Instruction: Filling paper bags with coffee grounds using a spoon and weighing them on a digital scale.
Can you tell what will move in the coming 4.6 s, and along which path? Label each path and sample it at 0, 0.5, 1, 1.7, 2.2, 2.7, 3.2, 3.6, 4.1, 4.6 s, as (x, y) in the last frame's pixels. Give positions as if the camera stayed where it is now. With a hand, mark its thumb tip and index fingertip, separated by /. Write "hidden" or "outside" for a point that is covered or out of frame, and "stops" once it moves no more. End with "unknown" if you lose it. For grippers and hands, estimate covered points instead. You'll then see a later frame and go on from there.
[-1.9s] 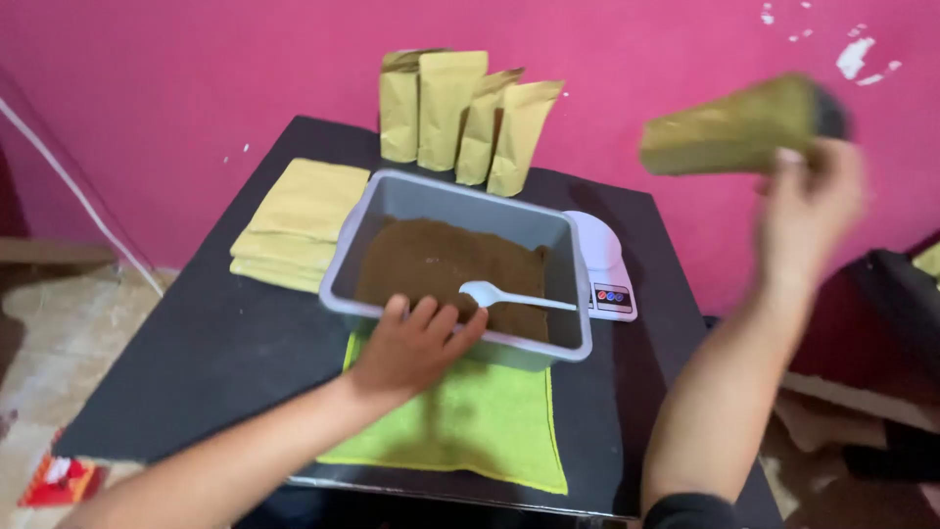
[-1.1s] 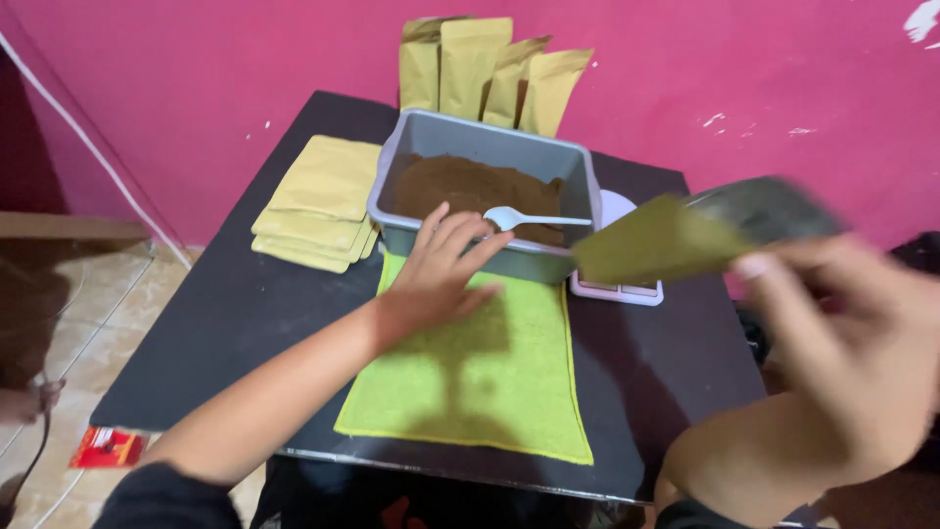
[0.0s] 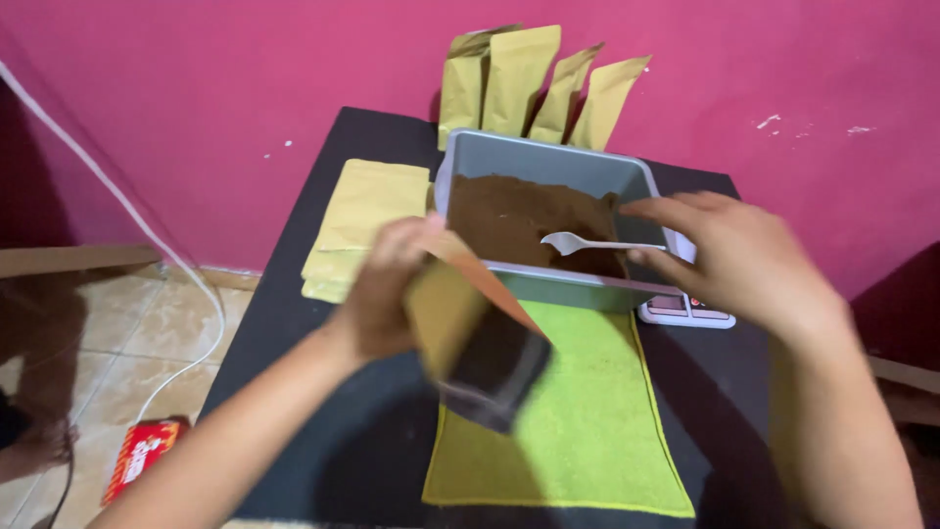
open kraft paper pouch with foil lining: (470, 331) (416, 251) (394, 227) (404, 230) (406, 238) (413, 240) (404, 241) (365, 242) (463, 49) (469, 68)
white plastic spoon: (587, 244) (580, 254) (546, 232) (553, 248) (562, 193) (495, 206) (569, 176) (563, 232) (564, 230) (587, 212)
left hand: (459, 317)/(440, 224) (389, 296)/(341, 223) (365, 267)/(320, 202) (390, 278)/(346, 211) (385, 280)/(355, 223) (396, 288)/(362, 226) (373, 301)/(354, 205) (371, 308)/(353, 257) (452, 161)/(440, 24) (437, 144)/(435, 44)
right hand: (637, 254)/(629, 212) (601, 272)/(597, 251) (574, 237)/(561, 230) (571, 246)/(558, 244) (586, 183)/(568, 185) (524, 195)/(495, 204) (614, 185)/(589, 175) (603, 239)/(580, 227) (605, 238)/(584, 229) (629, 225)/(607, 213)

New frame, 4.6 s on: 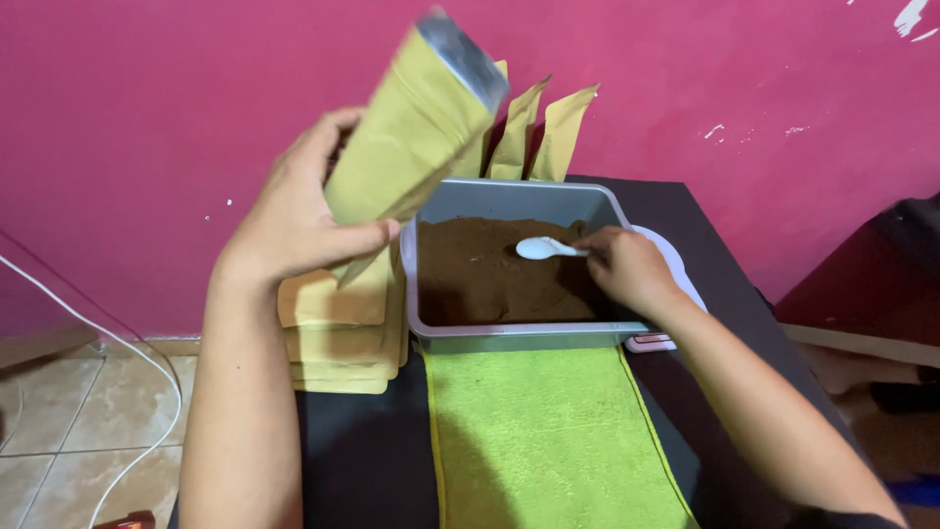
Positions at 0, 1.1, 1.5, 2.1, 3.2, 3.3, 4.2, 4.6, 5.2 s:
open kraft paper pouch with foil lining: (416, 140) (459, 214) (460, 218) (452, 208) (467, 158) (509, 144) (409, 182) (407, 194) (433, 226)
white plastic spoon: (554, 248) (559, 250) (554, 200) (564, 157) (567, 247) (560, 241) (473, 216) (477, 274) (554, 219)
left hand: (390, 225)/(375, 117) (445, 260)/(435, 196) (450, 264)/(437, 203) (442, 261)/(426, 194) (477, 226)/(459, 139) (505, 221)/(475, 129) (406, 243)/(376, 176) (391, 252)/(379, 186) (412, 276)/(413, 218)
right hand: (598, 259)/(575, 248) (586, 235)/(564, 239) (580, 191)/(562, 193) (612, 178)/(596, 168) (592, 258)/(575, 229) (580, 248)/(589, 221) (503, 213)/(492, 209) (490, 269)/(481, 271) (583, 210)/(565, 208)

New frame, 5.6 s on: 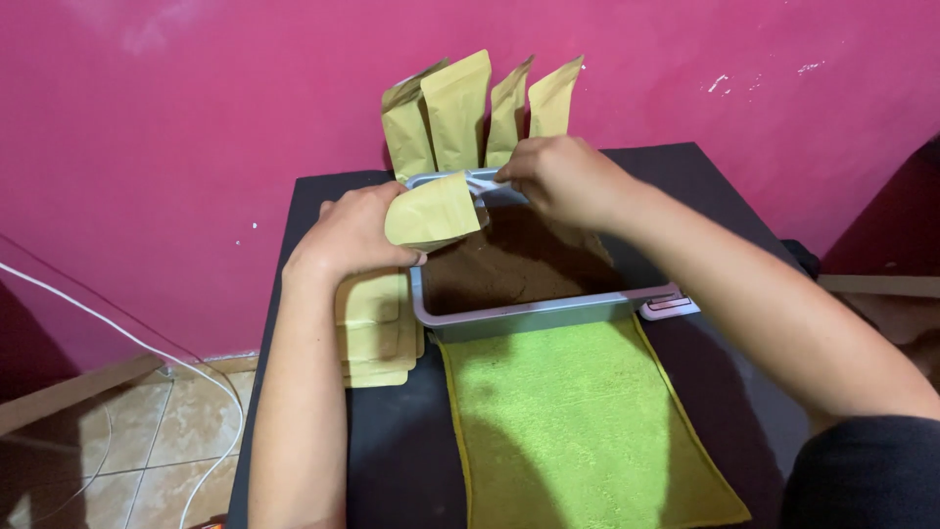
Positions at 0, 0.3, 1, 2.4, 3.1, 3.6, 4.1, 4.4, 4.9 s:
open kraft paper pouch with foil lining: (429, 215) (416, 194) (388, 157) (480, 249) (405, 201) (312, 193) (325, 224) (368, 230) (448, 232)
white plastic spoon: (485, 184) (558, 181) (548, 242) (567, 242) (545, 237) (546, 234) (560, 275) (568, 283) (584, 247)
left hand: (418, 266)/(414, 207) (411, 247)/(400, 181) (424, 223)/(384, 136) (438, 249)/(450, 181) (441, 277)/(433, 194) (363, 267)/(357, 196) (354, 277)/(343, 196) (385, 285)/(382, 188) (461, 293)/(437, 222)
right hand: (513, 182)/(506, 182) (604, 203)/(588, 194) (581, 251)/(570, 243) (585, 243)/(564, 233) (587, 244)/(562, 234) (587, 240)/(563, 230) (585, 266)/(568, 274) (582, 270)/(569, 282) (594, 235)/(581, 237)

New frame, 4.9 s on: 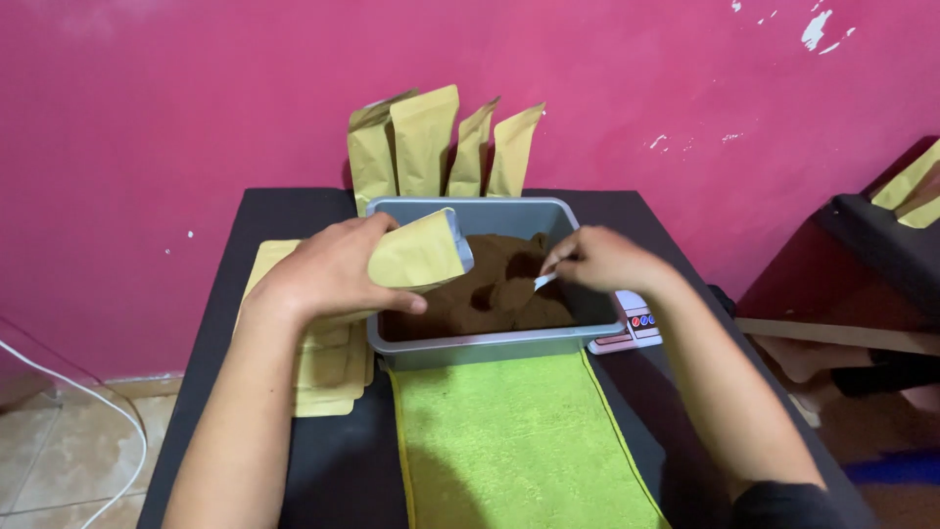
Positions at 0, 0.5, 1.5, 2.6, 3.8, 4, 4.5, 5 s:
open kraft paper pouch with foil lining: (411, 256) (416, 250) (406, 254) (405, 252) (406, 252) (368, 246) (421, 380) (488, 391)
white plastic spoon: (540, 281) (519, 231) (494, 201) (517, 279) (520, 247) (528, 269) (538, 329) (538, 329)
left hand: (420, 319)/(400, 245) (430, 300)/(404, 244) (422, 291)/(404, 230) (426, 295)/(408, 238) (420, 287)/(403, 219) (377, 265)/(362, 195) (417, 387)/(390, 300) (462, 459)/(427, 334)
right hand: (551, 270)/(538, 271) (546, 211)/(525, 222) (540, 207)/(523, 200) (539, 267)/(523, 273) (561, 274)/(541, 260) (566, 292)/(546, 274) (531, 347)/(535, 310) (542, 343)/(553, 281)

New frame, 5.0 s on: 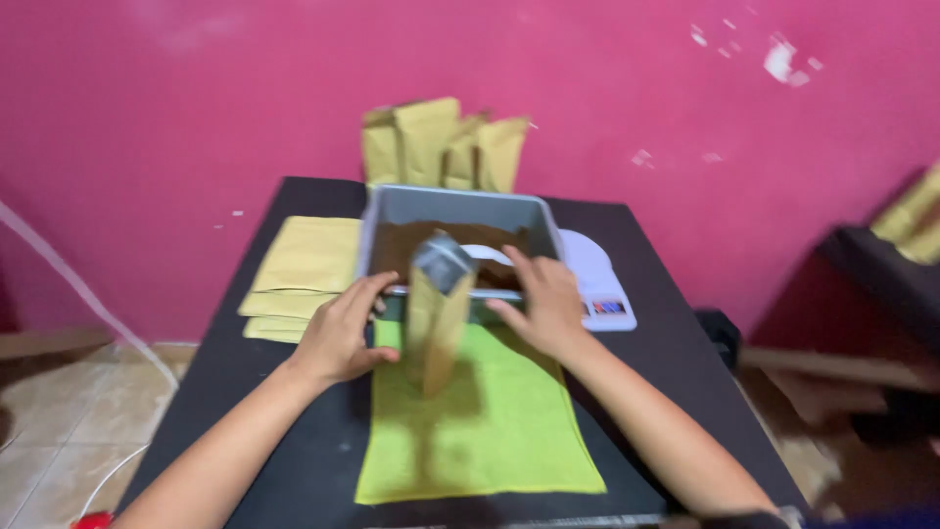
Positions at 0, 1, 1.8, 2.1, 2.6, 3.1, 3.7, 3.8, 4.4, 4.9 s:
left hand: (404, 364)/(395, 276) (209, 296)/(198, 321) (212, 288)/(198, 305) (219, 281)/(208, 296) (223, 285)/(204, 333) (156, 279)/(169, 300) (219, 289)/(202, 313) (230, 291)/(210, 326) (226, 279)/(205, 302) (243, 278)/(233, 296)
right hand: (492, 300)/(505, 250) (479, 265)/(490, 292) (484, 303)/(500, 278) stops

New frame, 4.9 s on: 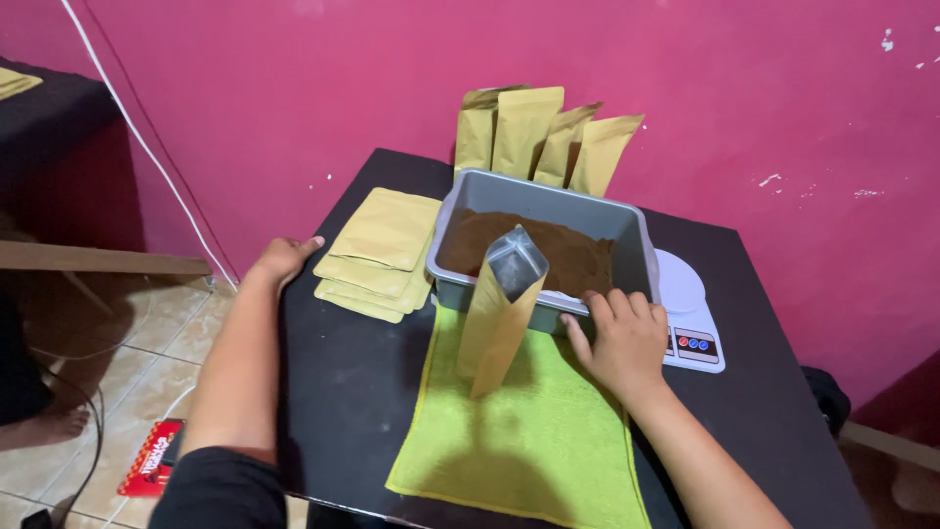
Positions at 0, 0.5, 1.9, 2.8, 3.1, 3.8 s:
left hand: (330, 242)/(318, 258) (330, 236)/(318, 247) (567, 113)/(514, 130) (356, 337)/(329, 286) (353, 344)/(328, 289) (425, 389)/(391, 328)

